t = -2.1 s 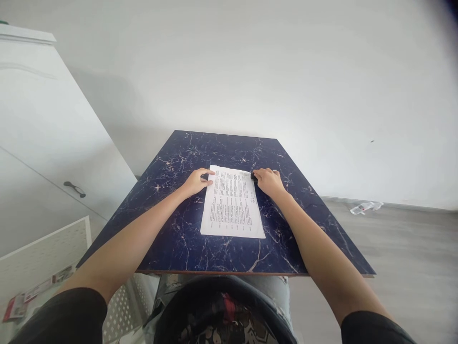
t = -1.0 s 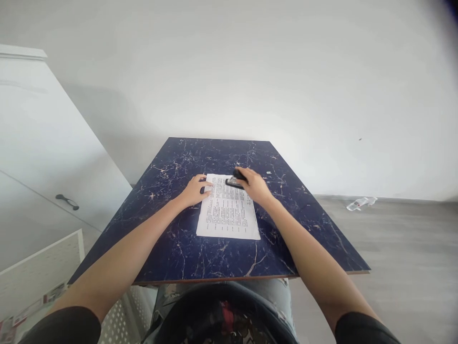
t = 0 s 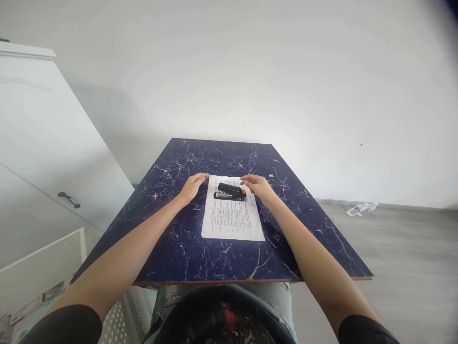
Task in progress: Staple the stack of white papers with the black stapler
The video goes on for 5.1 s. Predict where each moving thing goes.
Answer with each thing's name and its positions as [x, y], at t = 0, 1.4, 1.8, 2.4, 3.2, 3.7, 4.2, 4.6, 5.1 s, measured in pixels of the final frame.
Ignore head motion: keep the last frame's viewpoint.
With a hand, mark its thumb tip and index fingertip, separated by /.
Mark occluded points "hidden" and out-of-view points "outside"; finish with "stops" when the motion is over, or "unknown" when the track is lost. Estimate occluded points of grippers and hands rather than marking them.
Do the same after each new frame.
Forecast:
black stapler: [230, 192] [223, 186] [224, 184] [227, 191] stops
left hand: [204, 178]/[211, 178] [202, 172]/[211, 179] [203, 177]/[202, 179] [213, 177]/[212, 173] [226, 193]/[223, 187] [215, 180]/[215, 182] [210, 175]/[211, 181] stops
right hand: [243, 183]/[239, 181] [234, 190]/[225, 186] [234, 187]/[229, 182] [230, 197]/[232, 190] [224, 194]/[219, 191] [263, 172]/[262, 170] [270, 170]/[266, 175] [279, 172]/[275, 176] [272, 177]/[272, 172]

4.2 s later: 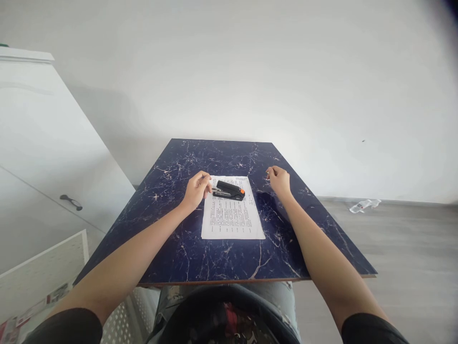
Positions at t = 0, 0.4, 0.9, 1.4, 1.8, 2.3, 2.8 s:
left hand: [210, 176]/[210, 181] [209, 175]/[210, 181] [209, 175]/[209, 181] [200, 179]/[204, 179] [198, 185]/[205, 183] stops
right hand: [270, 169]/[266, 174] [279, 170]/[275, 175] [273, 176]/[272, 171] [271, 176]/[267, 174] [275, 183]/[270, 181] [274, 184]/[271, 182] [263, 176]/[262, 174]

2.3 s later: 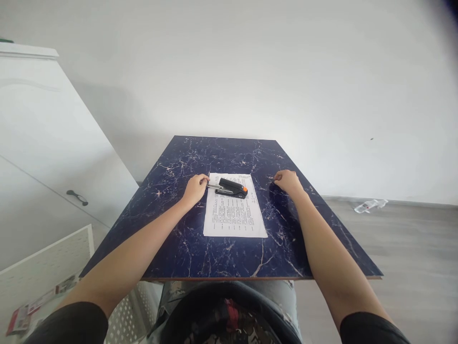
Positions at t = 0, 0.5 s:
short strip of staples: [275, 179] [267, 173]
right hand: [278, 182]/[274, 180] [266, 173]/[265, 172]

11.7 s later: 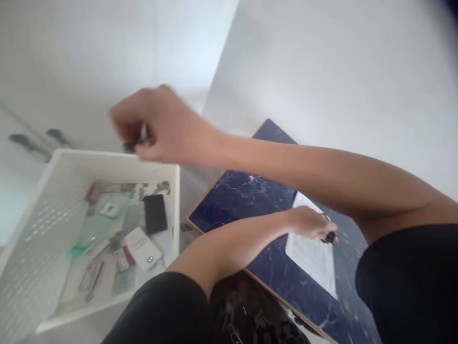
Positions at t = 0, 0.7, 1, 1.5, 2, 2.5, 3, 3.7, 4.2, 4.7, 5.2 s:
long strip of staples: [143, 135] [362, 214] [340, 206] [315, 181] [318, 190] [321, 199] [326, 210] [324, 208] [304, 180] [308, 186] [323, 215]
short strip of staples: hidden hidden hidden [363, 228] [366, 227] [369, 226] stops
left hand: [328, 231]/[326, 229] [344, 211]/[338, 208] [347, 210]/[336, 206] [321, 186]/[316, 183] [321, 192]/[319, 190] [325, 203]/[323, 201] [331, 212]/[328, 211] [328, 213]/[325, 211] [310, 185]/[306, 177] [314, 191]/[308, 182] [326, 224]/[326, 215]
right hand: [146, 147]/[141, 152] [363, 216]/[360, 214] [343, 210]/[341, 211] [363, 227]/[357, 225] [360, 225]/[355, 220] [365, 226]/[357, 220] [336, 230]/[335, 222] [339, 232]/[338, 222] [357, 238]/[340, 227] [354, 238]/[339, 225] [339, 238]/[337, 229]

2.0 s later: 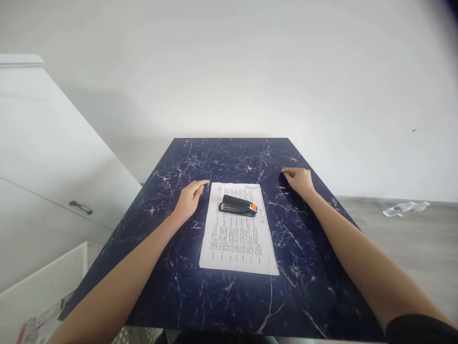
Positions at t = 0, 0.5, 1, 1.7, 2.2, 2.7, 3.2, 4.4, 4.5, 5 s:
long strip of staples: [202, 186] [210, 191] [215, 199] [213, 199] [187, 186] [195, 189] [217, 206] stops
short strip of staples: [266, 183] [273, 177] [280, 172] stops
left hand: [203, 187]/[209, 182] [211, 193]/[216, 190] [217, 199]/[221, 198] [217, 201]/[216, 201] [196, 187]/[190, 182] [201, 188]/[195, 184] [223, 211]/[221, 203] [221, 213]/[220, 206] stops
right hand: [285, 174]/[280, 172] [265, 182]/[260, 181] [238, 209]/[235, 201] [238, 210]/[237, 200] [257, 203]/[248, 199] [254, 205]/[247, 198] [245, 214]/[246, 204] stops

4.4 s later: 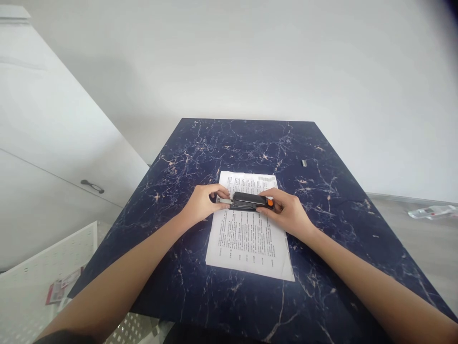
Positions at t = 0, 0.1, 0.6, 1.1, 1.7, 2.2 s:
left hand: [231, 207]/[230, 198] [231, 207]/[230, 197] [228, 207]/[231, 199] [226, 204]/[232, 192] [236, 203]/[237, 192] [230, 197]/[228, 185]

